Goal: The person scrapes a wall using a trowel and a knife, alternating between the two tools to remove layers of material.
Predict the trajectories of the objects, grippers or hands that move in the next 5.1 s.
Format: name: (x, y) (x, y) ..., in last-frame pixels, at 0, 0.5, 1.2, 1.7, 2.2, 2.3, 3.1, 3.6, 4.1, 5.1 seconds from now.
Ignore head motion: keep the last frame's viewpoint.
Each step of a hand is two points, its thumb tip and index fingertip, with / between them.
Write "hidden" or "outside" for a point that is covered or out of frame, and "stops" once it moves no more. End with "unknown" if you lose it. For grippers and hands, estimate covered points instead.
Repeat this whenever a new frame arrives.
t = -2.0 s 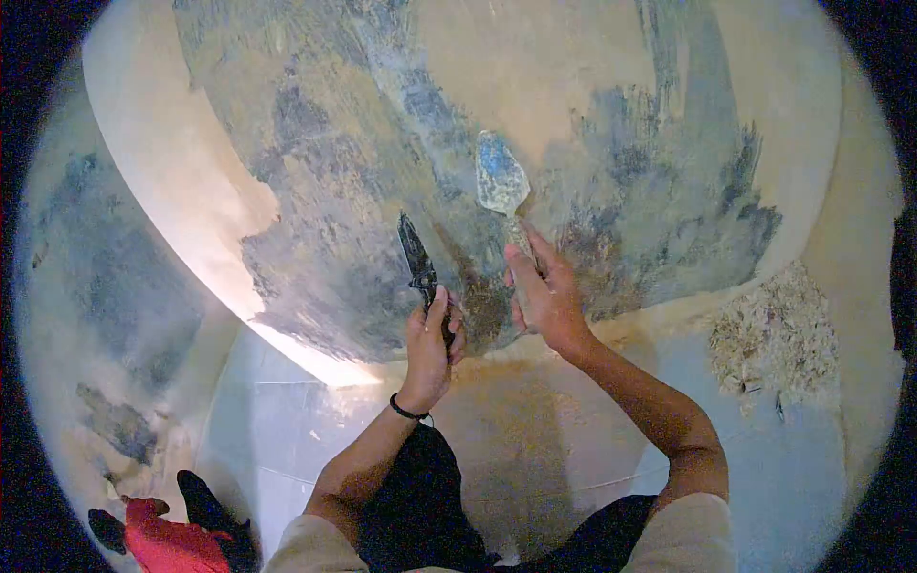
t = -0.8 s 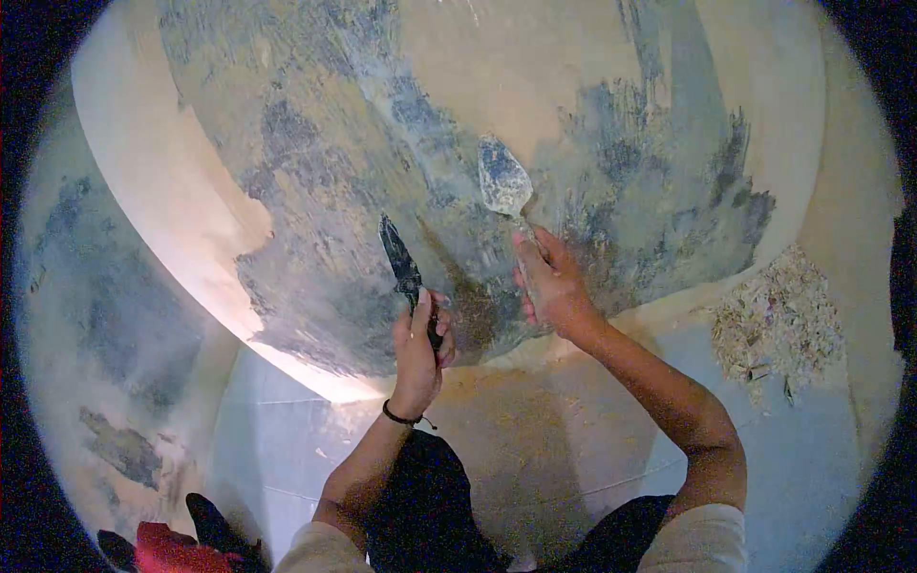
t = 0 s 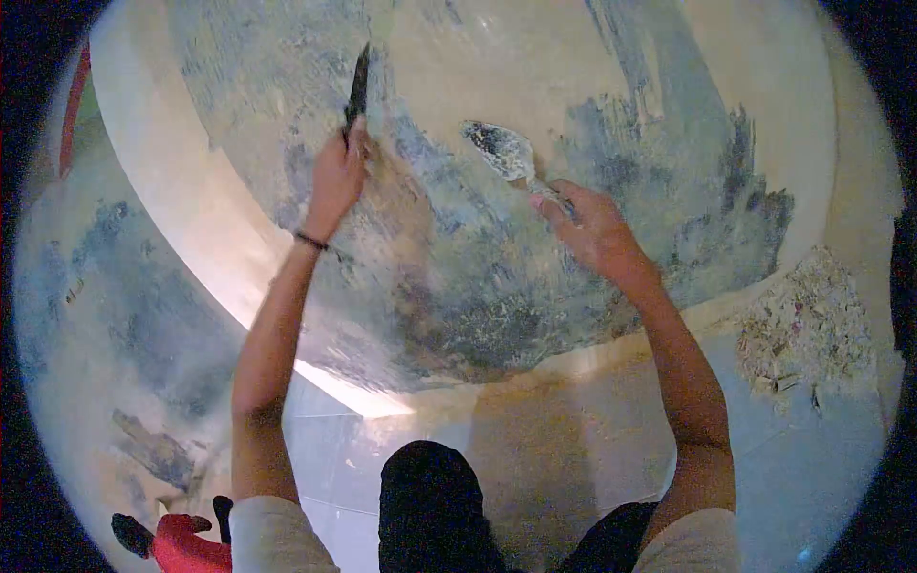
paint-crusted metal trowel: (519, 168) (467, 213) (406, 270) (274, 241) (238, 132) (236, 130) (265, 139) (264, 136) stops
black folding knife: (355, 103) (445, 277) (427, 262) (455, 116) (461, 155) (446, 169) (456, 150) (444, 159) (479, 117) (482, 105)
left hand: (364, 126)/(362, 150) (439, 281)/(471, 289) (422, 294)/(450, 291) (309, 248)/(321, 237) (229, 155)/(226, 142) (227, 155)/(225, 141) (247, 165)/(244, 154) stops
right hand: (541, 206)/(551, 189) (474, 284)/(478, 271) (439, 302)/(445, 283) (460, 135)/(480, 128) (447, 176)/(471, 184) (443, 181)/(469, 187) (444, 172)/(468, 183) (451, 152)/(476, 165) (465, 142)/(493, 152) (467, 139)/(492, 141)

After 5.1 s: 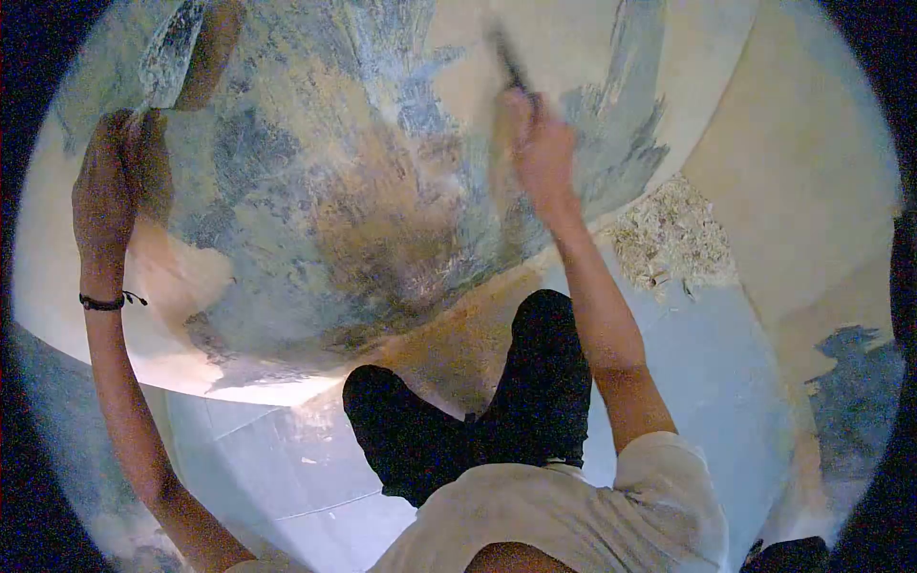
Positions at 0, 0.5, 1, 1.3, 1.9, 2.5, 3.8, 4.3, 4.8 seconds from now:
black folding knife: (517, 77) (476, 91) (451, 104) (502, 58) (480, 77) (528, 18) (500, 31) (520, 5) outside
right hand: (499, 111)/(513, 114) (481, 115)/(497, 112) (470, 110)/(495, 112) (480, 101)/(502, 104) (508, 79)/(528, 83) (513, 59)/(534, 64) (500, 52)/(519, 44) (513, 39)/(532, 47) (529, 26)/(548, 29)

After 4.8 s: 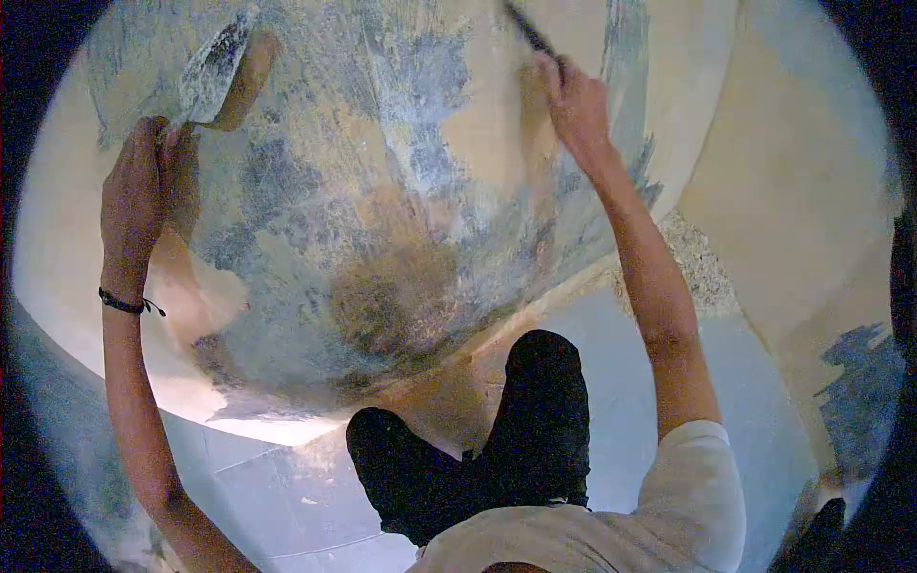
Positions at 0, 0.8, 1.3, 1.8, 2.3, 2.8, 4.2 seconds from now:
black folding knife: (537, 42) (472, 84) (516, 55) (543, 20) (534, 19) (535, 13) (519, 85)
right hand: (526, 75)/(543, 77) (501, 82)/(520, 78) (523, 72)/(538, 77) (531, 55)/(540, 57) (530, 52)/(545, 55) (547, 30)/(558, 22) (516, 112)/(534, 108)

